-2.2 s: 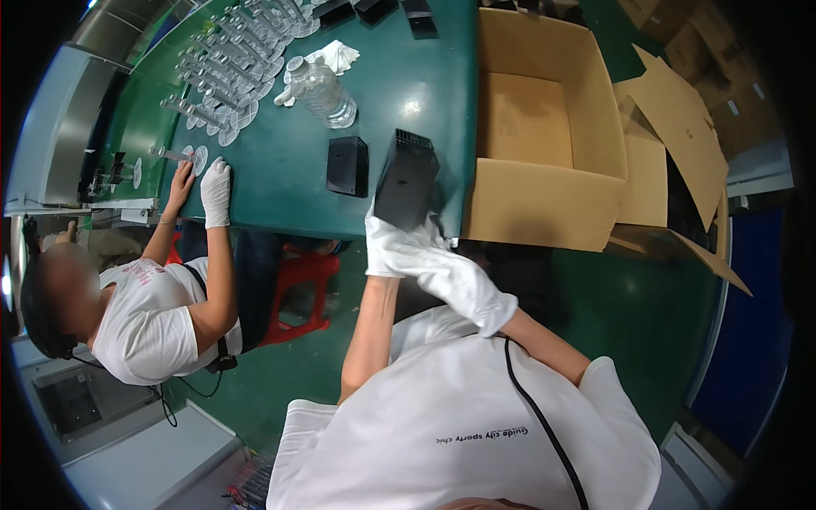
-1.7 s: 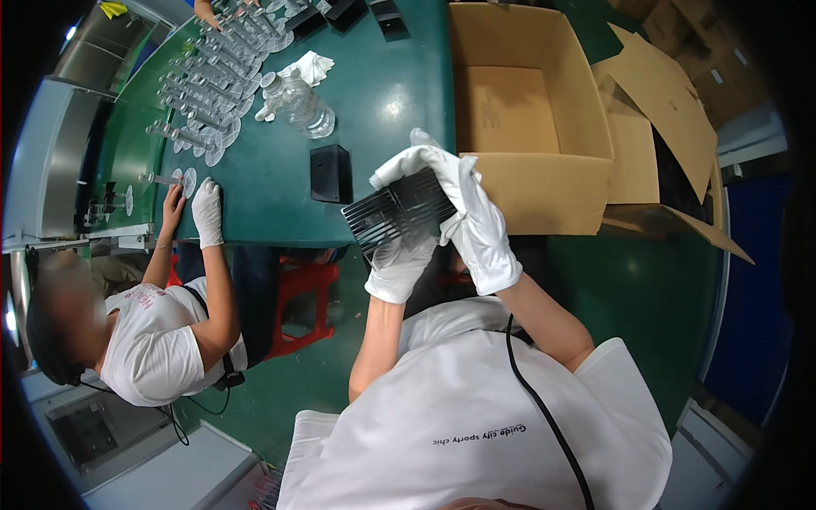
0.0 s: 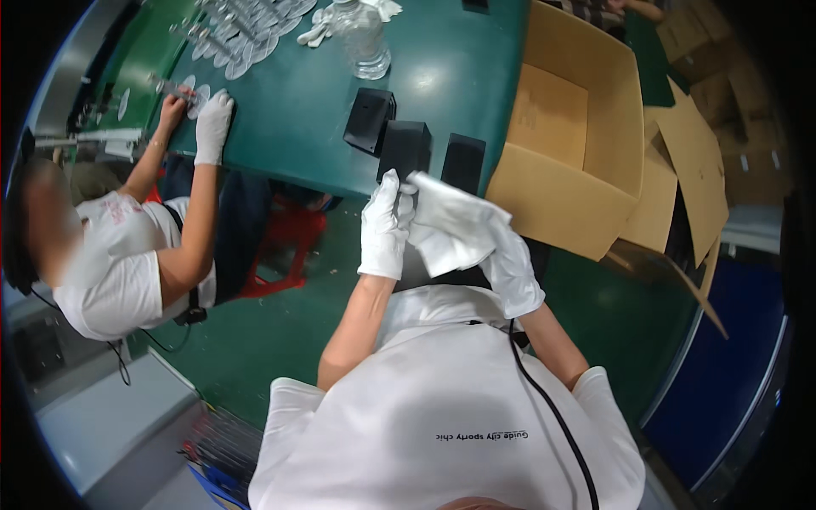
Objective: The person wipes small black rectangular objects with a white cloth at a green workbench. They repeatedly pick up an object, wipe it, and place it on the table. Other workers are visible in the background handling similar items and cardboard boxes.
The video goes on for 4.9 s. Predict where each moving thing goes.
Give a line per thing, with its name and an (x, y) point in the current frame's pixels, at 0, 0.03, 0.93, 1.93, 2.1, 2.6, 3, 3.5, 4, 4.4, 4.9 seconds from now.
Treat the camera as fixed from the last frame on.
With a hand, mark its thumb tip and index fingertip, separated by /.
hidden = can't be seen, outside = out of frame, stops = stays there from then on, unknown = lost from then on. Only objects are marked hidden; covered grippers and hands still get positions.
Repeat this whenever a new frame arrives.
white cloth: (453, 224) (459, 216) (460, 159) (502, 203) (505, 206) (484, 197) (356, 104) (468, 143) (436, 130) (383, 229) (446, 159)
black rectangular plastic shell: (404, 149) (399, 149) (398, 154) (404, 142) (414, 137) (272, 124) stops
black rectangular plastic shell: (463, 162) (463, 162) hidden (449, 156) (450, 163) (311, 118) stops
black rectangular plastic shell: (369, 121) (369, 121) (369, 121) (369, 121) (369, 121) (369, 121) (350, 152) (394, 159) (412, 173) (447, 173) (387, 136)
left hand: (384, 177)/(407, 184) (388, 173)/(411, 183) (490, 198)/(480, 182) (424, 180)/(416, 172) (403, 184)/(400, 175) (300, 165)/(303, 161) (359, 147)/(374, 131) (385, 174)/(395, 166) (438, 190)/(437, 173) (446, 218)/(437, 195) (443, 202)/(442, 184)
right hand: (484, 220)/(463, 208) (500, 211)/(476, 203) (458, 211)/(444, 197) (532, 170)/(508, 178) (538, 171)/(511, 178) (527, 153)/(478, 153) (349, 141)/(342, 111) (493, 133)/(476, 133) (430, 172)/(420, 142) (416, 238)/(398, 216) (421, 190)/(418, 174)

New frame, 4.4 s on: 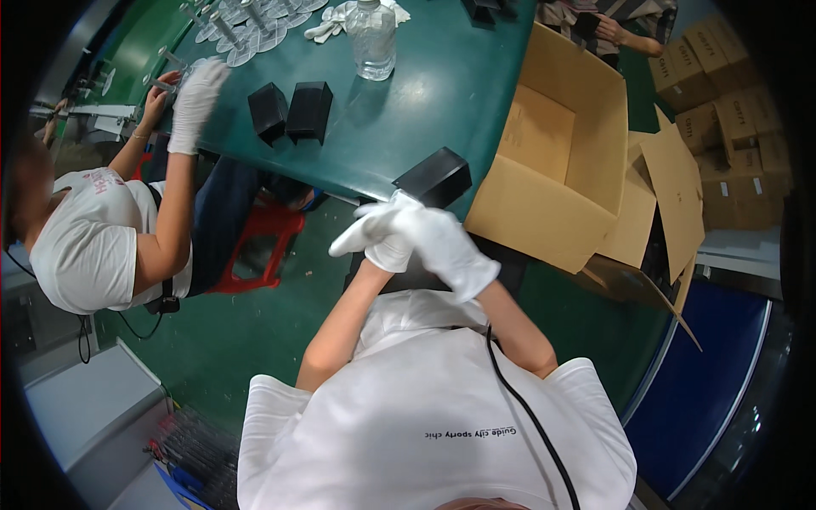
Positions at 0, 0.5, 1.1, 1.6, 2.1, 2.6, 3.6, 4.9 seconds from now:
white cloth: (370, 227) (437, 162) (427, 179) (430, 179) (432, 175) (435, 182) (424, 181) (427, 137)
black rectangular plastic shell: (433, 178) (372, 133) (313, 95) (158, 70) stops
black rectangular plastic shell: (472, 3) (472, 3) (472, 3) (472, 3) outside outside outside (375, 129)
left hand: (429, 223)/(422, 200) (428, 206)/(428, 189) (313, 128)/(298, 117) (476, 41)/(479, 44) outside outside/(506, 5) outside (383, 172)/(380, 165)
right hand: (402, 238)/(386, 215) (411, 191)/(409, 175) (443, 172)/(427, 160) (432, 169)/(426, 155) (430, 180)/(429, 176) (426, 175)/(427, 165) (424, 181)/(422, 168) (405, 159)/(403, 125)

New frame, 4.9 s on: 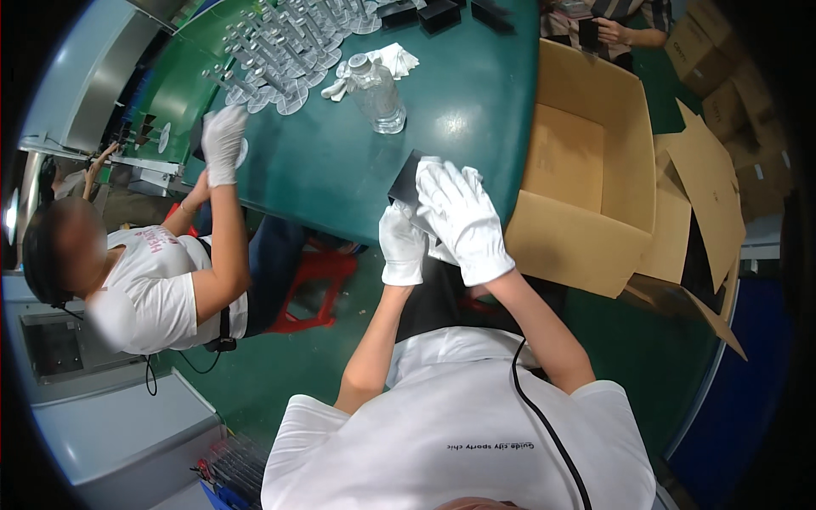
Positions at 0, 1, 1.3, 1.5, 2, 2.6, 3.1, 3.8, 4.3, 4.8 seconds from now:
white cloth: (453, 185) (429, 185) (374, 304) (464, 256) (414, 203) (520, 167) (474, 287) (463, 237) (467, 180) (455, 254)
black rectangular plastic shell: (407, 178) (399, 198) (398, 202) (401, 202) (405, 201) (412, 201) (402, 196) (403, 192) (434, 229) (402, 190)
black rectangular plastic shell: hidden hidden (432, 213) (435, 205) (439, 207) (445, 210) (421, 195) (418, 232) (433, 211) (449, 187)
left hand: (418, 218)/(415, 212) (419, 229)/(405, 215) (416, 252)/(407, 238) (418, 228)/(411, 215) (414, 227)/(406, 214) (424, 224)/(421, 209) (408, 214)/(403, 200) (398, 224)/(398, 207) (445, 245)/(445, 238) (403, 217)/(423, 219)
right hand: (434, 208)/(428, 176) (369, 228)/(365, 203) (378, 301)/(370, 293) (474, 224)/(455, 203) (370, 258)/(363, 231) (519, 201)/(512, 169) (511, 248)/(490, 250) (485, 246)/(474, 227) (453, 220)/(442, 193) (482, 230)/(464, 226)

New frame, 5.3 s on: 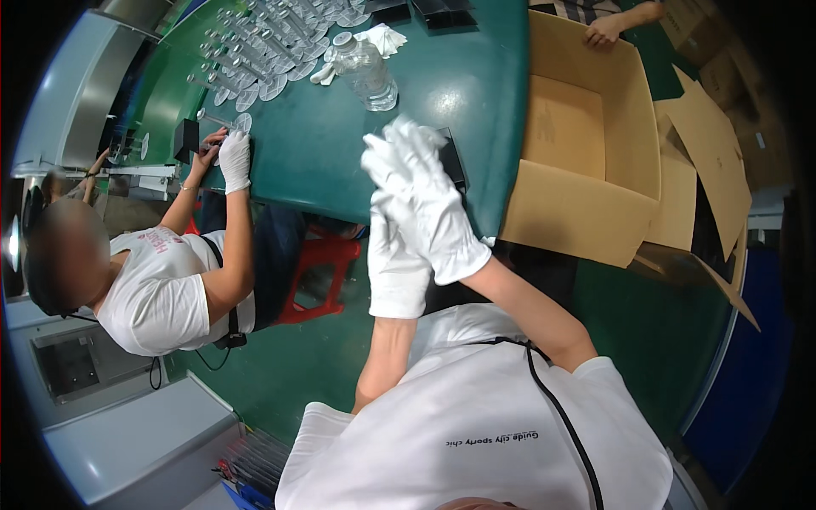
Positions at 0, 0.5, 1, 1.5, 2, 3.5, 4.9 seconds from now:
white cloth: (408, 143) (455, 239) (534, 195) (461, 168) (498, 210) (525, 220) (542, 183)
black rectangular plastic shell: (389, 168) (379, 169) (370, 175) (370, 175) (370, 175) hidden hidden
black rectangular plastic shell: (451, 159) (451, 159) (444, 152) (421, 161) (402, 169) (329, 128) (329, 128)
black rectangular plastic shell: hidden hidden (429, 13) (429, 13) (429, 13) outside (438, 171)
black rectangular plastic shell: hidden hidden (460, 8) (460, 8) (460, 8) (460, 8) (454, 189)
left hand: (374, 211)/(398, 185) (381, 213)/(388, 199) (453, 167)/(465, 186) (475, 206)/(468, 198) (401, 182)/(415, 186) outside (422, 205)/(420, 208)
right hand: (394, 193)/(385, 154) (487, 201)/(451, 203) (575, 187)/(552, 169) (440, 208)/(430, 184) (523, 203)/(508, 195) (543, 215)/(524, 210) (544, 185)/(536, 164)

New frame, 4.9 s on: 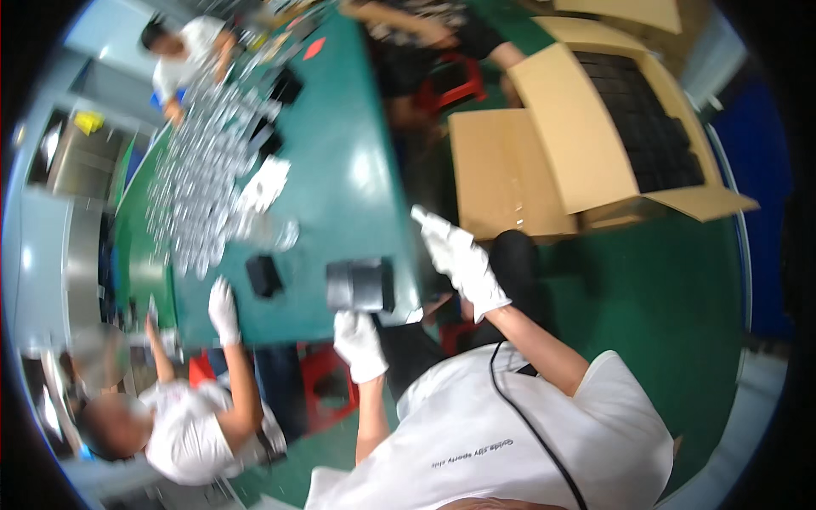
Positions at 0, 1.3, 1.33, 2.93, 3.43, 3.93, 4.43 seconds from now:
white cloth: (440, 242) (434, 260) (431, 250) (427, 276) (435, 334) (446, 332) (346, 269)
black rectangular plastic shell: (342, 286) (344, 292) (345, 293) (413, 331) (341, 286) (347, 292) (344, 314)
black rectangular plastic shell: (372, 286) (377, 284) (378, 285) (433, 309) (371, 281) (371, 289) (344, 312)
left hand: (358, 307)/(359, 310) (372, 304)/(367, 296) (374, 304)/(369, 296) (432, 337)/(429, 328) (371, 305)/(370, 301) (366, 298)/(375, 309) (377, 322)/(394, 318)
right hand: (440, 245)/(429, 227) (417, 262)/(401, 251) (415, 254)/(401, 240) (427, 312)/(394, 284) (431, 344)/(411, 330) (438, 297)/(430, 307) (378, 290)/(363, 266)

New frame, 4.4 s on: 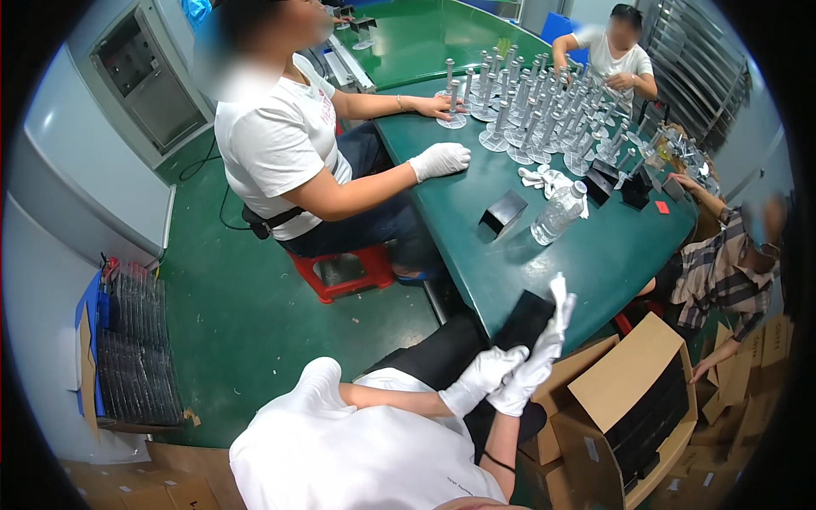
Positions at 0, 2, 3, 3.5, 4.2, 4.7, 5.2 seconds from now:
white cloth: (556, 312) (531, 364) (520, 378) (527, 359) (530, 342) stops
black rectangular plastic shell: (523, 321) (504, 276) (507, 231) (492, 185) stops
black rectangular plastic shell: (535, 326) (526, 318) (509, 257) (511, 203) stops
black rectangular plastic shell: (597, 189) (597, 189) (597, 189) (597, 189) (597, 189) (601, 199) (618, 249)
left hand: (518, 350)/(522, 363) (521, 331)/(518, 342) (486, 257)/(491, 248) (521, 251)/(528, 238) (596, 167)/(579, 159) (596, 171)/(580, 166) (586, 237)/(581, 229)
right hand: (551, 348)/(554, 323) (549, 374)/(541, 351) (540, 377)/(526, 363) (532, 358)/(538, 344) (530, 325)/(533, 331) (531, 326)/(535, 338) (541, 323)/(539, 316)

